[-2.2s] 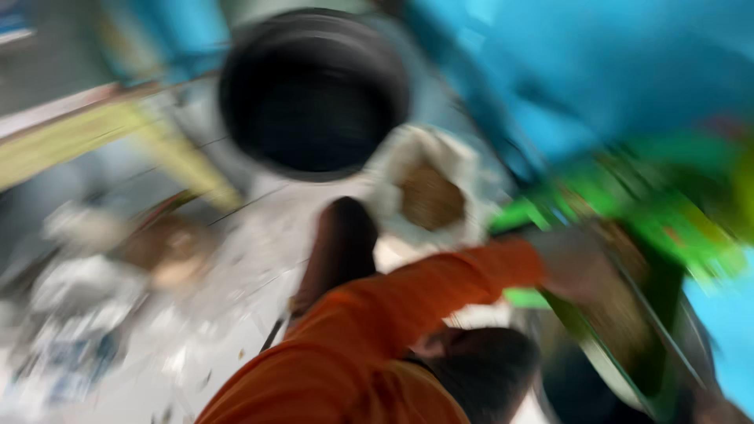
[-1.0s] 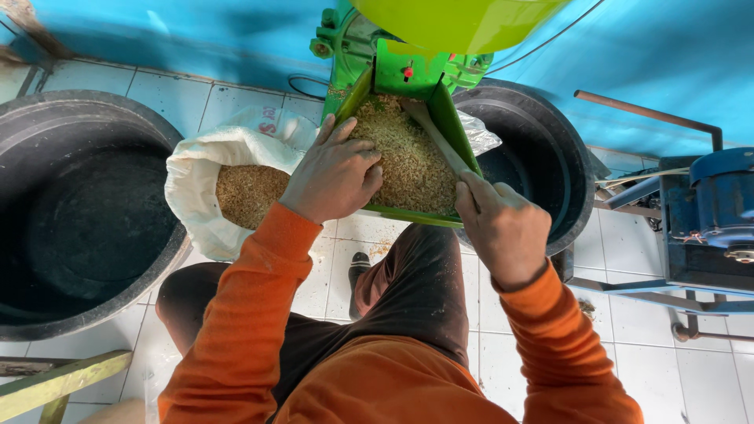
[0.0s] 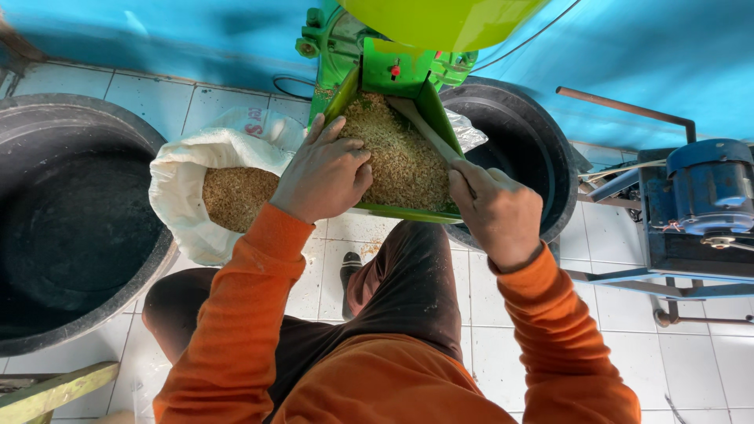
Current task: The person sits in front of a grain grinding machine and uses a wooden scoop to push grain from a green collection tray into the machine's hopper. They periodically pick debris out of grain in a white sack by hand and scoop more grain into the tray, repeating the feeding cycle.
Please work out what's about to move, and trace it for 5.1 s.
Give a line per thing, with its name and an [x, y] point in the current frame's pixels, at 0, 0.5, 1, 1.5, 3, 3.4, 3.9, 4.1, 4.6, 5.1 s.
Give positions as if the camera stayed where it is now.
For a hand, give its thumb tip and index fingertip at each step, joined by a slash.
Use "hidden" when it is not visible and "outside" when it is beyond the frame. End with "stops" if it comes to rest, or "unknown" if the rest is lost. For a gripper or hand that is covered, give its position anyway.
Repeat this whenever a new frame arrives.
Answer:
wooden spatula: [436, 141] [493, 181] [427, 159] [423, 141] [449, 163] [428, 159] [439, 159] [450, 162] [425, 161] [454, 169]
right hand: [460, 173]/[463, 166] [572, 208]/[561, 187] [465, 182]/[470, 174] [447, 168]/[451, 168] [473, 183]/[478, 181] [459, 193]/[462, 187] [470, 201]/[474, 194] [473, 188]/[475, 186] [458, 192]/[463, 186] [479, 199]/[484, 194]

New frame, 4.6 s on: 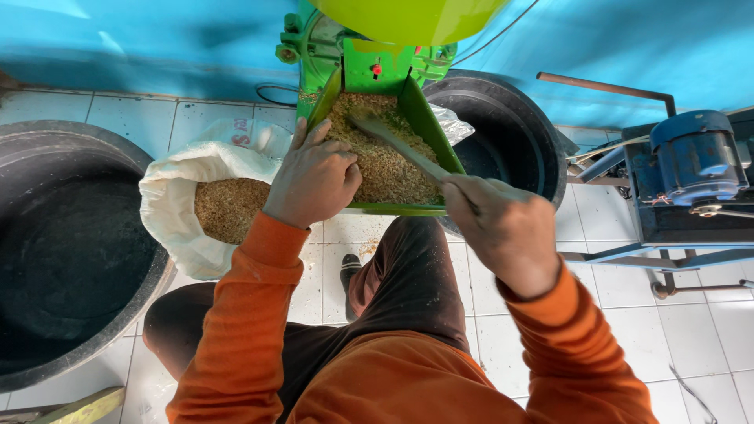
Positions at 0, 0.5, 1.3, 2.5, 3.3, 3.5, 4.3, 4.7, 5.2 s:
wooden spatula: [413, 155] [443, 161] [426, 151] [417, 132] [423, 137] [407, 150] [418, 133] [413, 136] [522, 166]
right hand: [449, 184]/[453, 177] [470, 189]/[475, 183] [465, 187]/[467, 182] [431, 160]/[438, 155] [457, 170]/[457, 165] [440, 174]/[443, 167] [435, 153]/[440, 148] [438, 164]/[442, 163] [613, 180]/[604, 175]

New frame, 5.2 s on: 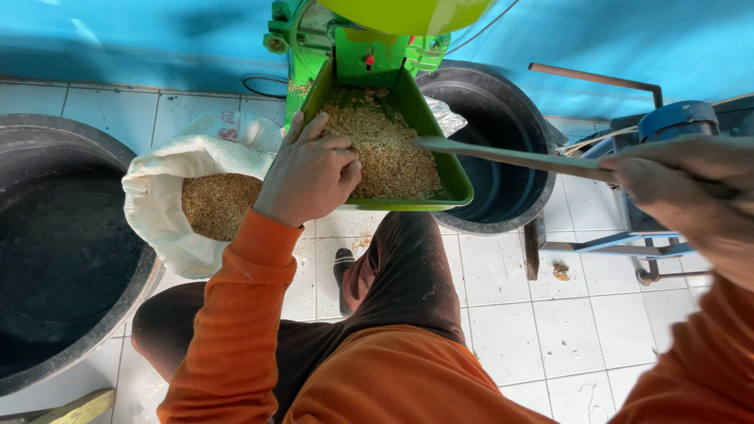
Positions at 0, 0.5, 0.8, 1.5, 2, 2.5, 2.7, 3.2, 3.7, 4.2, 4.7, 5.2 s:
wooden spatula: [518, 159] [477, 148] [499, 177] [504, 194] [465, 162] [442, 140] [422, 126] [432, 138] [433, 136] [429, 143] [426, 140] [412, 135]
left hand: [354, 167]/[352, 167] [354, 172]/[353, 167] [376, 169]/[376, 167] [385, 169]/[382, 167] [344, 145]/[337, 141] [338, 146]/[333, 144] [338, 145]/[333, 146] [335, 145]/[337, 146] [337, 148]/[339, 136] stops
right hand: [609, 173]/[600, 168] [523, 166]/[518, 157] [567, 206]/[562, 186] [562, 234]/[554, 213] [494, 186]/[499, 177] [460, 153]/[468, 156] [445, 150]/[456, 158] [460, 170]/[465, 167] [472, 172]/[476, 164] [457, 173]/[464, 169] [456, 174]/[459, 168] [434, 164]/[441, 165]

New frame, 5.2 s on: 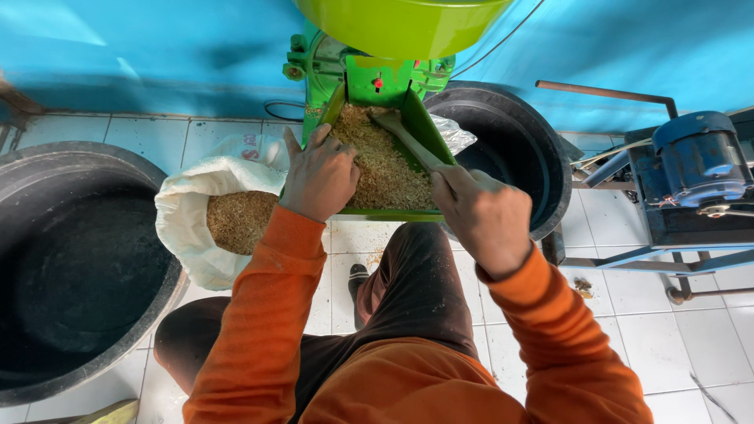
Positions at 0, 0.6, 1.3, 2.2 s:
wooden spatula: [418, 150] [394, 160] [418, 142] [488, 167]
left hand: [351, 167]/[349, 157] [351, 167]/[348, 158] [353, 167]/[350, 159] [367, 174]/[356, 164]
right hand: [439, 177]/[447, 178] [418, 183]/[424, 184] [430, 167]/[438, 163] [560, 190]/[556, 188]

